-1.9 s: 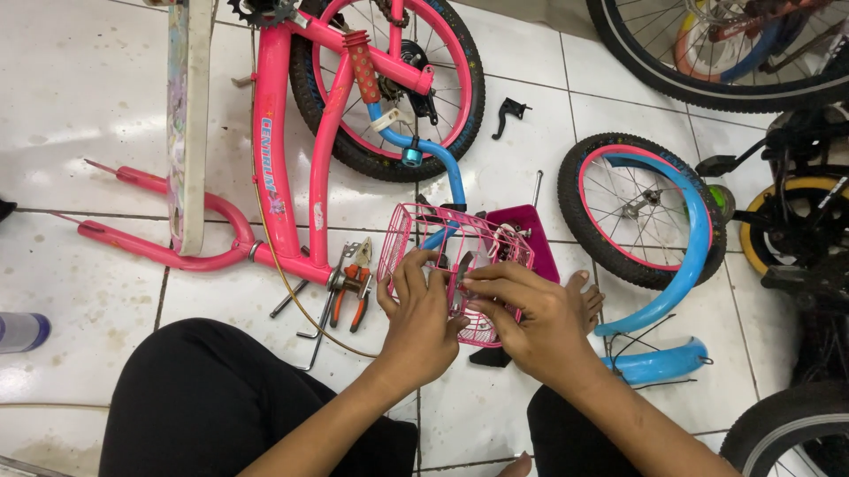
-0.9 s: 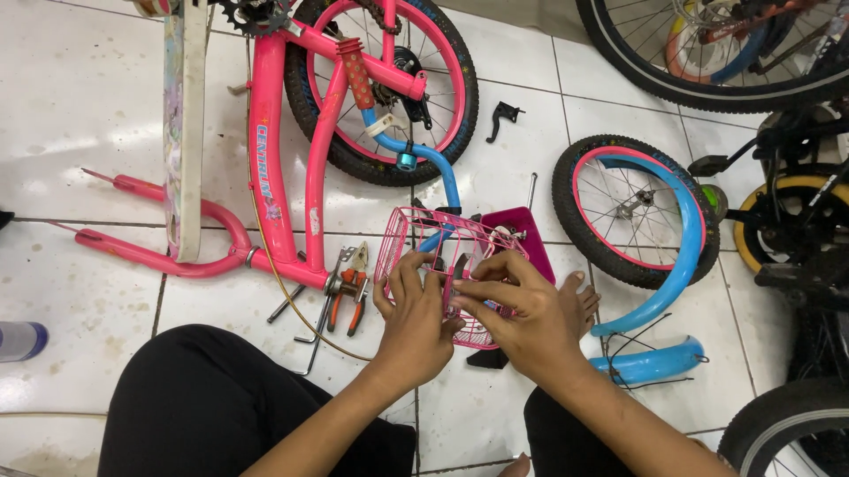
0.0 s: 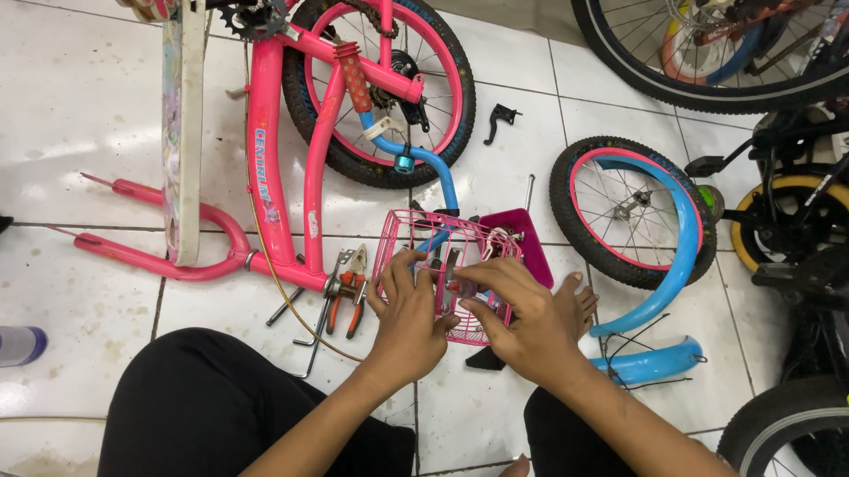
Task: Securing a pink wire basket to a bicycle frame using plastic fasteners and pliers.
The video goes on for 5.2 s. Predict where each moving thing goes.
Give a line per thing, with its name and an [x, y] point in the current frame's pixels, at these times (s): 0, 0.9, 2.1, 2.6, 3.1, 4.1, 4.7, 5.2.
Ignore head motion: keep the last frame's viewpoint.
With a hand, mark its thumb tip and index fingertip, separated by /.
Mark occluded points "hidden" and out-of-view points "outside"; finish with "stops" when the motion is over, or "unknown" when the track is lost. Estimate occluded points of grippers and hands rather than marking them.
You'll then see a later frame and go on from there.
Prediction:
screwdriver with translucent handle: [466, 286] [464, 280] [465, 277] [453, 300] [467, 278] [460, 285] hidden hidden
left hand: [456, 320]/[440, 286] [457, 322]/[443, 290] [456, 312]/[440, 278] [448, 315]/[439, 281] [457, 314]/[442, 281] [458, 321]/[444, 288] [432, 314]/[434, 280] [441, 314]/[437, 281]
right hand: [461, 298]/[453, 276] [467, 302]/[471, 270] [467, 289]/[454, 281] [444, 314]/[439, 286] [469, 291]/[468, 266] [454, 293]/[451, 268] [444, 314]/[426, 283] [453, 311]/[445, 289]

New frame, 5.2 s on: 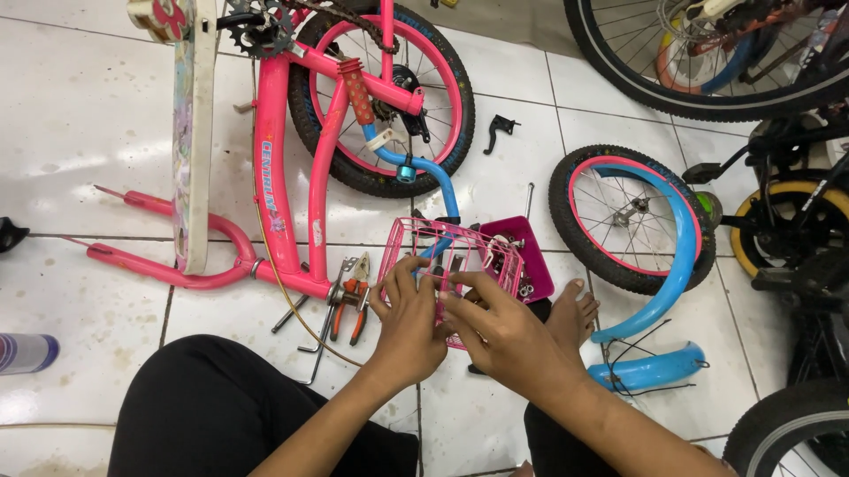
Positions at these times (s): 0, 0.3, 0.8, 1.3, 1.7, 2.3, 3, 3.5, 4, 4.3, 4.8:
right hand: [454, 319]/[445, 298] [460, 312]/[445, 286] [456, 306]/[444, 293] stops

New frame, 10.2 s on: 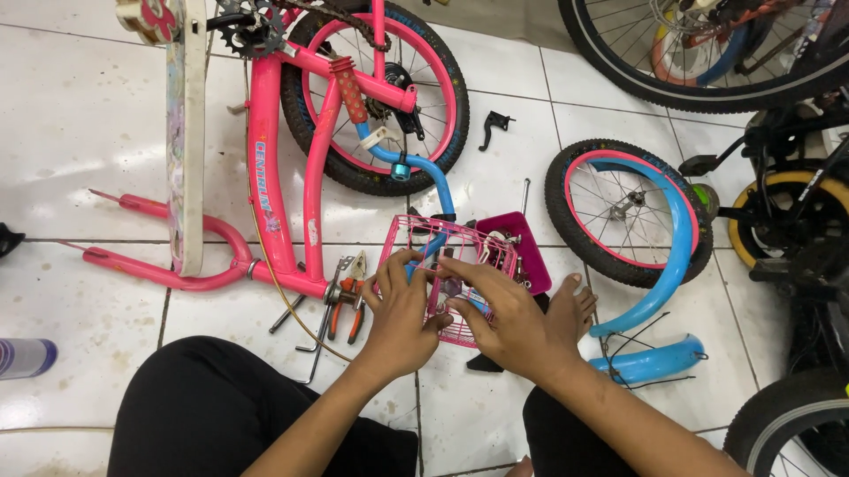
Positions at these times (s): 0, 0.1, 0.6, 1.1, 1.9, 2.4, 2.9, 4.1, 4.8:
right hand: [448, 296]/[435, 272] [452, 293]/[435, 276] [449, 292]/[440, 273] [447, 296]/[442, 289] [449, 298]/[444, 292] [448, 295]/[439, 281] [448, 296]/[440, 278] [449, 292]/[443, 281] [448, 290]/[438, 277]

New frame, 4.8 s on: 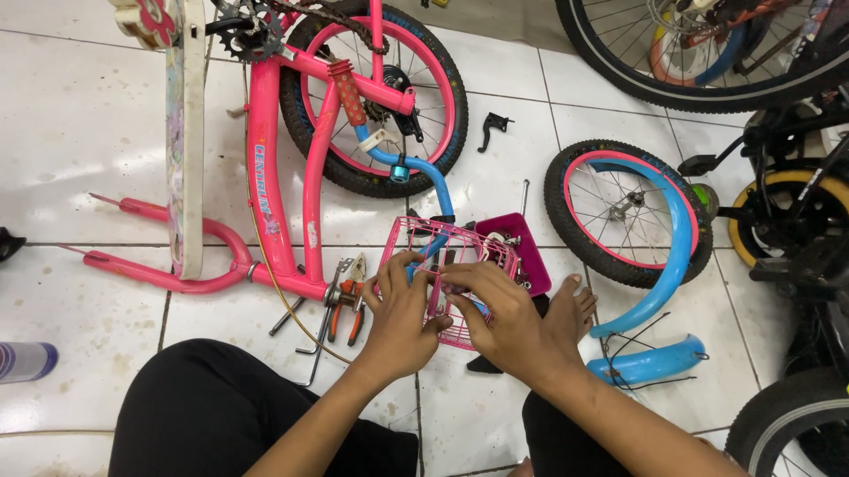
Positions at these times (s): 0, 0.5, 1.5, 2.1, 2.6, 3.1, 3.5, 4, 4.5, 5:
right hand: [447, 291]/[436, 278] [449, 293]/[434, 283] [448, 290]/[438, 281] [446, 293]/[445, 278] [443, 299]/[444, 293] [446, 298]/[438, 290] [450, 293]/[435, 280] [451, 290]/[436, 269] [447, 294]/[437, 278] [445, 293]/[434, 277]

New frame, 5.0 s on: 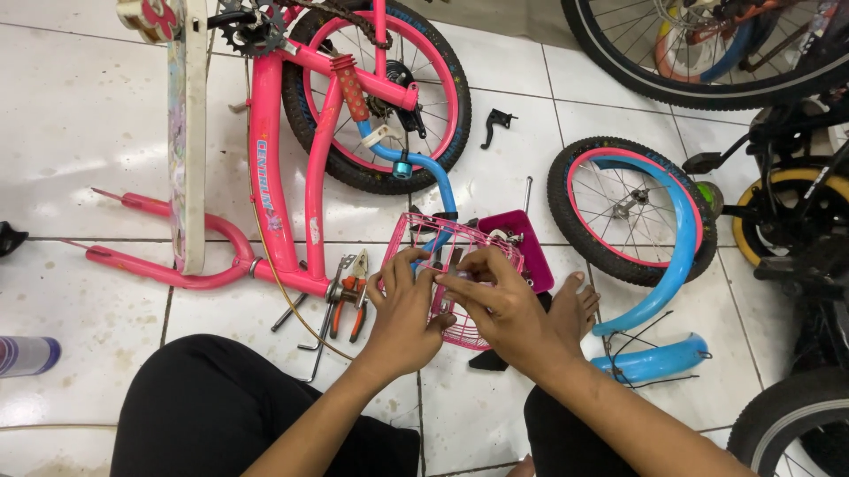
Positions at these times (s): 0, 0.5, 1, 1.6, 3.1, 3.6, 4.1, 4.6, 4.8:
screwdriver with translucent handle: [455, 280] [456, 283] [458, 285] [455, 275] [455, 273] [462, 279] [472, 269] [505, 299] hidden
right hand: [449, 291]/[438, 274] [447, 290]/[446, 273] [446, 297]/[446, 291] [453, 287]/[440, 277] [456, 285]/[441, 277] [450, 289]/[445, 271] [472, 281]/[471, 260] [502, 264]/[485, 258] [455, 292]/[460, 281]

